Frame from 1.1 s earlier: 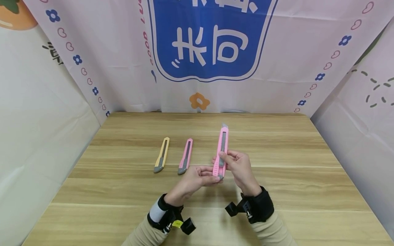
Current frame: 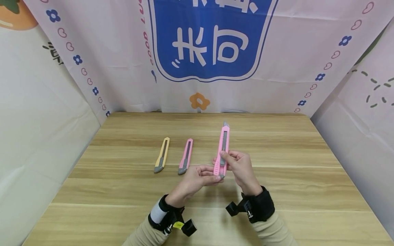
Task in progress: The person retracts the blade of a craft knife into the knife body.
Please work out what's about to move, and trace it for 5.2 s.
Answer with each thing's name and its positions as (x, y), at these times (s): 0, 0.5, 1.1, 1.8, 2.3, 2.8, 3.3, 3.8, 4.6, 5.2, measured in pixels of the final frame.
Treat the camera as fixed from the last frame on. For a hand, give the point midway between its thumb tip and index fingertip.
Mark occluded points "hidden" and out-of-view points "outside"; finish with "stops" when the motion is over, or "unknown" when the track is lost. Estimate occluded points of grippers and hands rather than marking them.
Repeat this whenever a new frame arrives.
left hand: (214, 175) (214, 175) (214, 174) (213, 173) (214, 173) (213, 173) (213, 173) (212, 171) (213, 171) (211, 167)

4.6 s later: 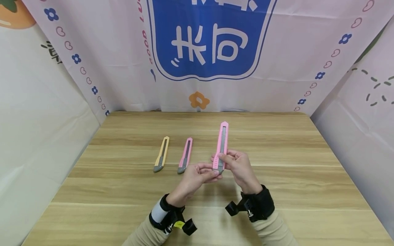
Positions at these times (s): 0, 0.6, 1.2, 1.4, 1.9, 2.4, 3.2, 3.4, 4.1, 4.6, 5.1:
pink craft knife: (222, 148) (223, 146) (219, 147) (216, 148) (215, 148) (192, 137) (157, 134) (149, 139) (141, 150) stops
left hand: (213, 171) (211, 166) (209, 163) (209, 164) (206, 163) (185, 152) (151, 148) (143, 152) (135, 165) stops

